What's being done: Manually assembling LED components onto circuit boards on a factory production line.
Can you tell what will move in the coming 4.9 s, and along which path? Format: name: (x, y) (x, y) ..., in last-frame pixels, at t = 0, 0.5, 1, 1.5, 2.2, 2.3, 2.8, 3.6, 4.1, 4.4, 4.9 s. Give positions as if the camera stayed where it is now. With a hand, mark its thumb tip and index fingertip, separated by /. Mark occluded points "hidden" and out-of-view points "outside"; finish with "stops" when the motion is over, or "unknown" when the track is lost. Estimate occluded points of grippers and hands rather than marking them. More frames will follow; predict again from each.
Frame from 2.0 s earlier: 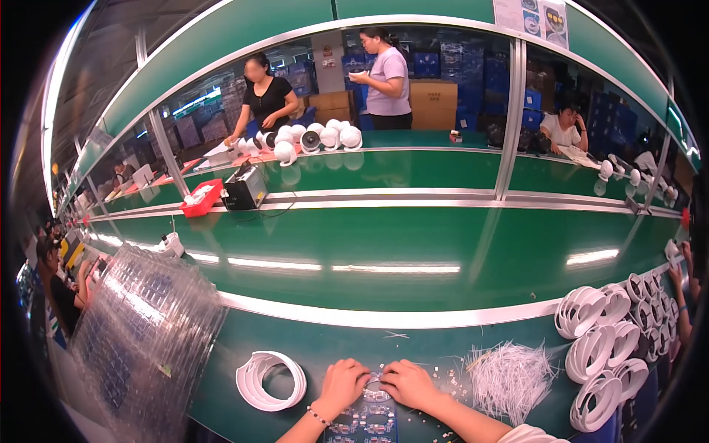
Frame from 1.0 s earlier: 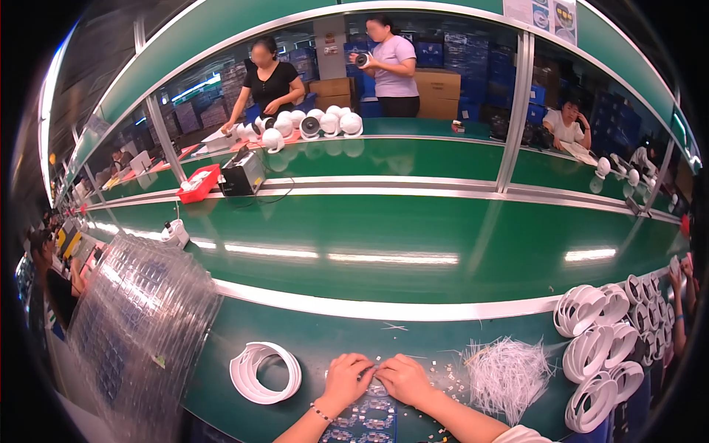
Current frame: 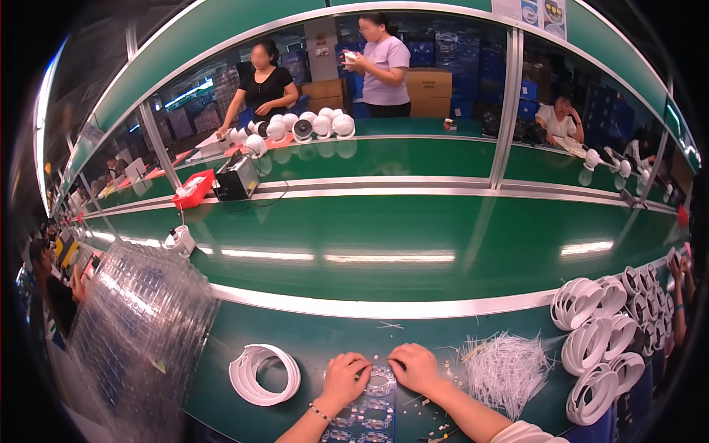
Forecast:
left hand: (369, 369)/(369, 365) (369, 369)/(369, 366) (371, 375)/(376, 368) (369, 373)/(369, 366) (359, 379)/(359, 375) (360, 380)/(361, 375) (365, 381)/(364, 376) (373, 380)/(371, 377) (367, 375)/(367, 369) (360, 379)/(361, 375) (357, 381)/(358, 375)
right hand: (390, 362)/(389, 359) (377, 375)/(377, 368) (378, 376)/(379, 371) (377, 372)/(378, 367) (377, 375)/(380, 370) (378, 375)/(381, 370) (379, 375)/(382, 370) stops

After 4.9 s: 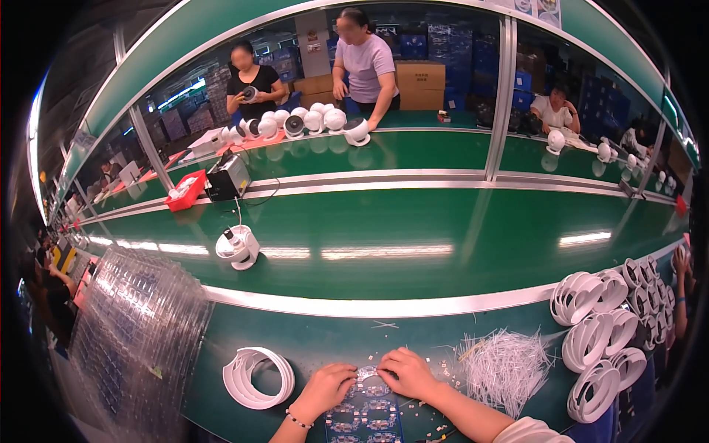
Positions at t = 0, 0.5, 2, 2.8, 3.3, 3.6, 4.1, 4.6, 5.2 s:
black and yellow cutting pliers: (436, 440) (436, 440) (436, 440) (436, 440) (436, 440) (436, 440) (436, 440) (436, 440) (465, 422)
left hand: (353, 382)/(355, 376) (356, 378)/(356, 374) (352, 377)/(351, 374) (352, 374)/(350, 371) (358, 375)/(353, 366) (354, 377)/(349, 374) (354, 373)/(357, 369) (404, 400)/(410, 382) (393, 401)/(401, 390)

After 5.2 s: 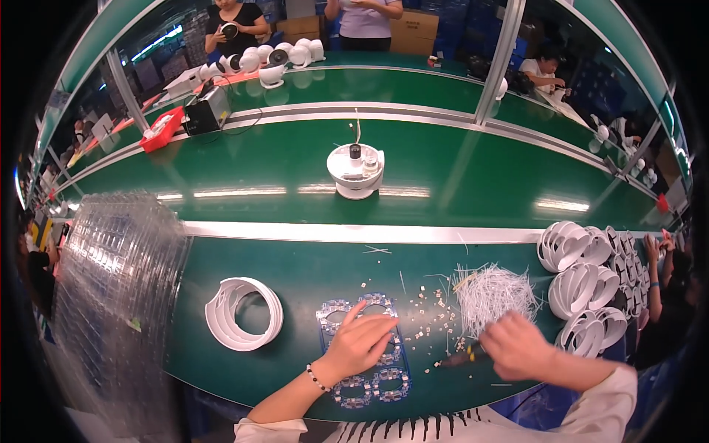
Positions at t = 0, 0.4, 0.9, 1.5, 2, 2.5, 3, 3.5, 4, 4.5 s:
black and yellow cutting pliers: (468, 356) (399, 114) (395, 135) (412, 140) (426, 146) (398, 171) (404, 202) (421, 199) (430, 202) (477, 262)
thin white cable tie offcut: hidden hidden hidden hidden hidden (351, 210) (351, 210) (351, 210) (405, 213) (433, 277)
left hand: (388, 334)/(397, 320) (388, 329)/(396, 318) (392, 340)/(401, 322) (391, 341)/(400, 323) (390, 338)/(397, 324) (388, 337)/(396, 323) (389, 337)/(396, 323) (371, 317)/(380, 307) (358, 308)/(365, 298) (343, 300)/(345, 292)
right hand: (495, 353)/(485, 334) (439, 121)/(424, 99) (424, 136)/(414, 123) (439, 141)/(433, 129) (453, 140)/(448, 136) (427, 169)/(414, 159) (431, 199)/(425, 189) (444, 196)/(441, 190) (454, 197)/(450, 190) (509, 261)/(500, 242)

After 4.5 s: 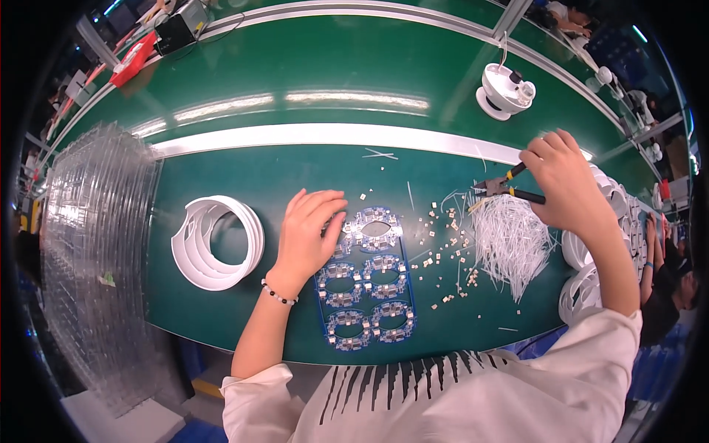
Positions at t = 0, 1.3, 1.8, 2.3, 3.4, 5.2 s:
black and yellow cutting pliers: (506, 185) hidden (452, 307) stops
left hand: (340, 216)/(342, 206) (362, 237)/(358, 238) (359, 238)/(356, 238) (357, 234)/(357, 233) (357, 232)/(357, 225) (378, 239)/(378, 236)
right hand: (539, 192)/(533, 168) (446, 321)/(471, 287) (370, 332)/(358, 291) (367, 330)/(356, 291) (360, 333)/(351, 290) (358, 340)/(348, 297)

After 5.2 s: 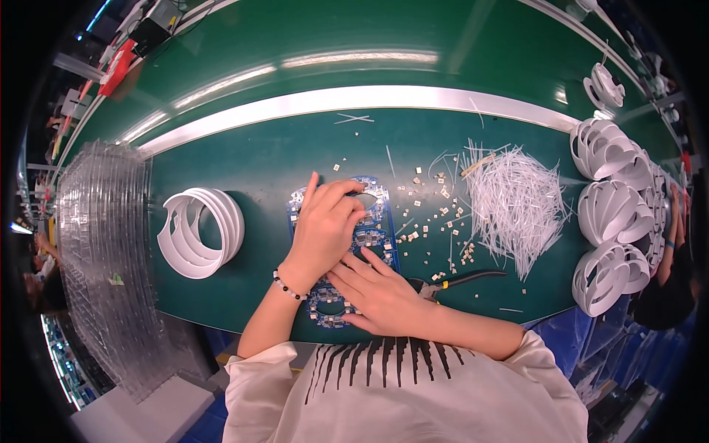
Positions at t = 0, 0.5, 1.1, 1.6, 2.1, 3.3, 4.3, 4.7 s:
left hand: (359, 212)/(357, 209) (378, 210)/(384, 200) (393, 214)/(390, 211) (323, 209)/(322, 197) (296, 221)/(294, 211) (313, 221)/(312, 216) (336, 239)/(328, 231) (333, 246)/(330, 238)
right hand: (345, 318)/(332, 275) (346, 316)/(330, 274) (346, 317)/(332, 279) (351, 314)/(337, 271) (349, 317)/(334, 274) (348, 316)/(335, 275) (358, 306)/(341, 266) (358, 304)/(339, 265)

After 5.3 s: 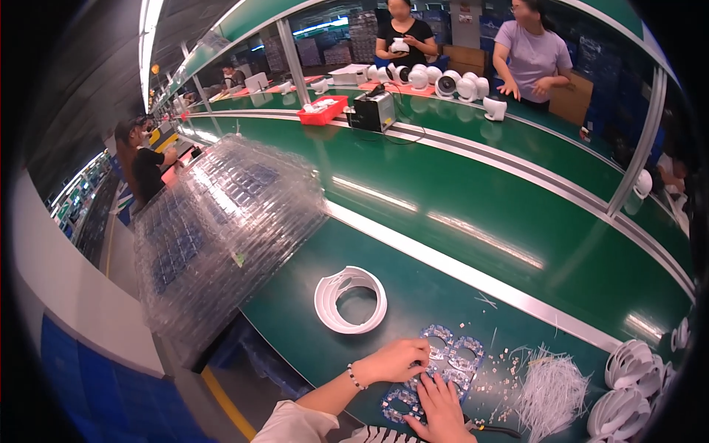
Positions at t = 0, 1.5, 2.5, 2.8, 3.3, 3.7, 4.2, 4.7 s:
left hand: (421, 370)/(422, 367) (398, 370)/(403, 363) (419, 367)/(423, 360) (401, 366)/(403, 360) (397, 358)/(398, 356) (450, 392)/(465, 389) (415, 357)/(418, 353) (423, 372)/(427, 367)
right hand: (407, 416)/(420, 383) (402, 415)/(415, 382) (398, 412)/(413, 381) (400, 417)/(413, 380) (394, 413)/(406, 377) (383, 412)/(396, 384) (404, 414)/(416, 385) (399, 421)/(405, 406)

